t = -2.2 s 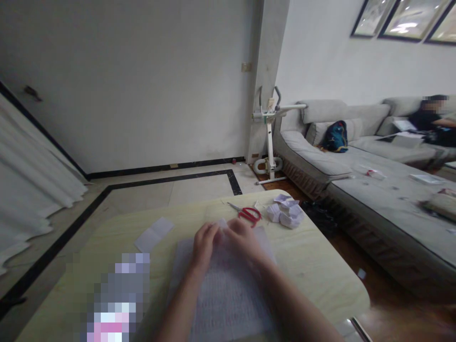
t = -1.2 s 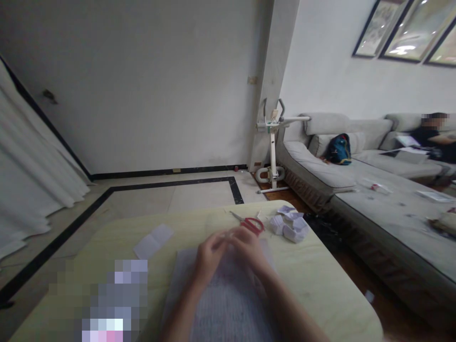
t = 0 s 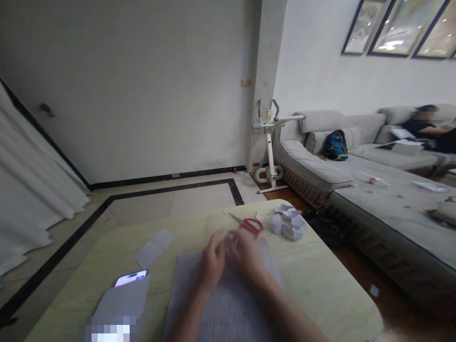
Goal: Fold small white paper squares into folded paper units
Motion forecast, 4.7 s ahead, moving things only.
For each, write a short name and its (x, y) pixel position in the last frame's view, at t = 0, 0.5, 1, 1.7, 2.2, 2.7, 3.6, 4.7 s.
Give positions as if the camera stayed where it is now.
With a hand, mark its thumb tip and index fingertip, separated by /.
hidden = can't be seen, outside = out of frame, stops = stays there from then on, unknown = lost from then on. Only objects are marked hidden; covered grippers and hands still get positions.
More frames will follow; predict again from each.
left hand: (224, 242)/(224, 230) (223, 242)/(228, 236) (223, 239)/(227, 235) (226, 240)/(224, 232) (226, 240)/(226, 235) (225, 239)/(226, 238) (230, 243)/(232, 245) (230, 244)/(229, 252)

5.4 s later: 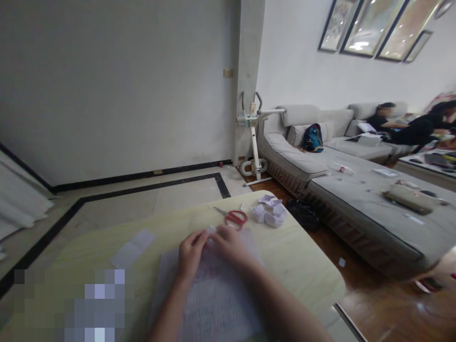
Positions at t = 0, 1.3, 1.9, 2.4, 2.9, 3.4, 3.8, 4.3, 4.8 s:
left hand: (208, 232)/(210, 234) (209, 234)/(210, 234) (207, 232)/(207, 233) (196, 228)/(197, 228) (196, 227)/(198, 230) (204, 230)/(205, 230) (201, 230)/(203, 230) (206, 231)/(208, 233) (209, 232)/(210, 238)

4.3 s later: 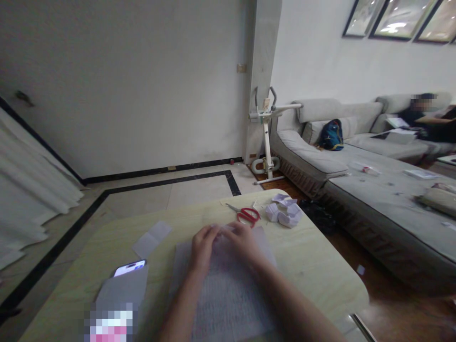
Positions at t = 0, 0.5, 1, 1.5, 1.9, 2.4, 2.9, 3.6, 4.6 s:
left hand: (219, 227)/(221, 230) (222, 228)/(223, 234) (221, 228)/(220, 236) (224, 230)/(222, 239) (218, 227)/(216, 237) (221, 227)/(220, 237) stops
right hand: (223, 230)/(222, 232) (224, 227)/(224, 232) (225, 229)/(223, 231) (227, 228)/(226, 231) (225, 231)/(228, 239) (225, 230)/(226, 238) (225, 228)/(225, 237) (227, 227)/(225, 237) (230, 225)/(231, 237)

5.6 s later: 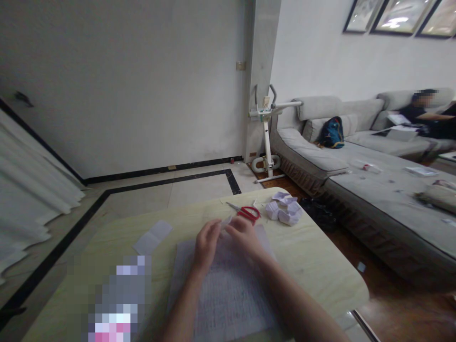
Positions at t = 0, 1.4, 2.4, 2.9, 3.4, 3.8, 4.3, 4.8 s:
right hand: (226, 227)/(227, 228) (228, 226)/(227, 228) (228, 226)/(225, 228) (230, 228)/(226, 230) (231, 227)/(227, 225) (228, 230)/(226, 225) (230, 228)/(226, 221) (232, 227)/(231, 212)

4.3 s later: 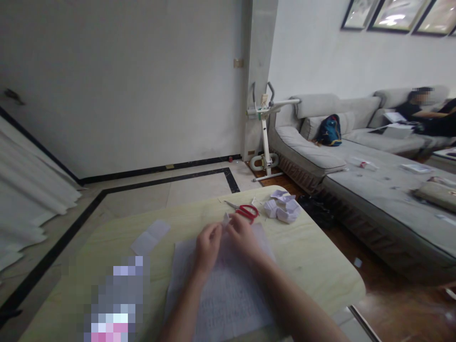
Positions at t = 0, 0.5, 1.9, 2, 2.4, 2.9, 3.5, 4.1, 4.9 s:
small white folded paper piece: (226, 221) (228, 222) (227, 231) (227, 231) (226, 232) (225, 232) (224, 230) (226, 230) (206, 223)
left hand: (221, 227)/(225, 225) (222, 228)/(225, 222) (225, 232)/(230, 228) (226, 232)/(230, 228) (226, 232)/(229, 231) (225, 232)/(228, 229) (222, 230)/(226, 226) (223, 232)/(225, 226) (206, 224)/(209, 220)
right hand: (228, 227)/(225, 220) (230, 226)/(230, 211) (232, 234)/(225, 218) (232, 234)/(225, 218) (232, 234)/(225, 218) (231, 234)/(226, 217) (228, 230)/(225, 219) (227, 229)/(225, 220) (243, 209)/(241, 206)

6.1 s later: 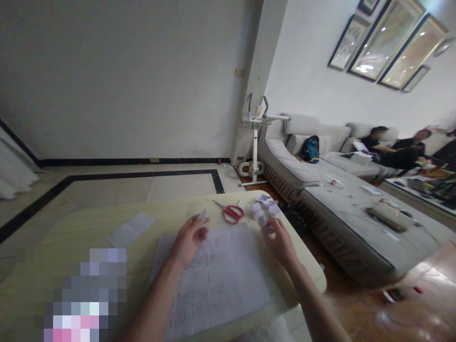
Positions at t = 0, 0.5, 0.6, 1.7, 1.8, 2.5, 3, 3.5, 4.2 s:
small white folded paper piece: (202, 217) (210, 220) (213, 222) (205, 219) (211, 222) (221, 235) (224, 235) stops
white folded paper unit: (265, 224) (230, 237) (226, 239) (228, 240) (229, 242) (231, 242) (231, 241) (233, 238) (234, 234)
left hand: (204, 221)/(204, 216) (209, 222)/(211, 219) (212, 224)/(214, 221) (206, 220)/(209, 221) (209, 223)/(212, 224) (224, 237)/(226, 234) (225, 236)/(227, 235) (224, 236)/(230, 234) (227, 239)/(230, 226)
right hand: (266, 231)/(265, 226) (235, 250)/(227, 232) (232, 252)/(224, 235) (230, 250)/(223, 241) (230, 251)/(225, 241) (229, 250)/(229, 238) (229, 252)/(227, 239) (231, 247)/(231, 233) (233, 242)/(236, 227)

